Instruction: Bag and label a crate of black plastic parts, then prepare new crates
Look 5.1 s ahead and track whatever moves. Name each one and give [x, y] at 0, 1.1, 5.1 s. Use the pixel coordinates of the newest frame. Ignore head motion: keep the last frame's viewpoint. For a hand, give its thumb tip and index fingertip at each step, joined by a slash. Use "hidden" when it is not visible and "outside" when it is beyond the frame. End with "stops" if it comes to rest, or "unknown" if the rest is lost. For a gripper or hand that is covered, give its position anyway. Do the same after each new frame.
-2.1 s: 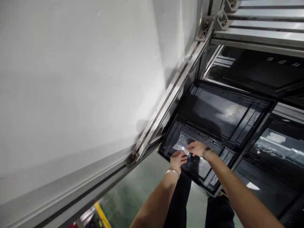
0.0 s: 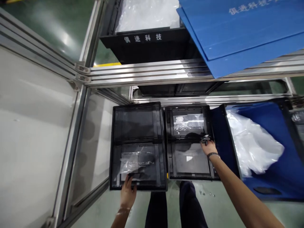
black folding crate: [138, 146] [131, 166] [185, 155]
small white label: [206, 139] [183, 136] hidden
left hand: [134, 184]/[134, 176] [113, 140]/[117, 142] [151, 195]/[148, 180]
right hand: [202, 143]/[205, 140] [141, 187]/[145, 194] unknown

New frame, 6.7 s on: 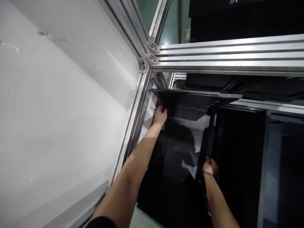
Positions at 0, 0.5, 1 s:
black folding crate: [178, 158] [182, 161] [178, 167]
left hand: [167, 109]/[164, 106] [157, 140]/[155, 142] [154, 147]/[151, 147]
right hand: [208, 157]/[209, 159] [213, 170]/[214, 171] [209, 170]/[206, 169]

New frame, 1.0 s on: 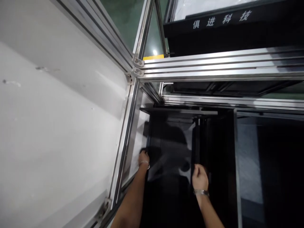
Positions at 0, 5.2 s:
black folding crate: [171, 168] outside
left hand: [148, 152]/[146, 152] outside

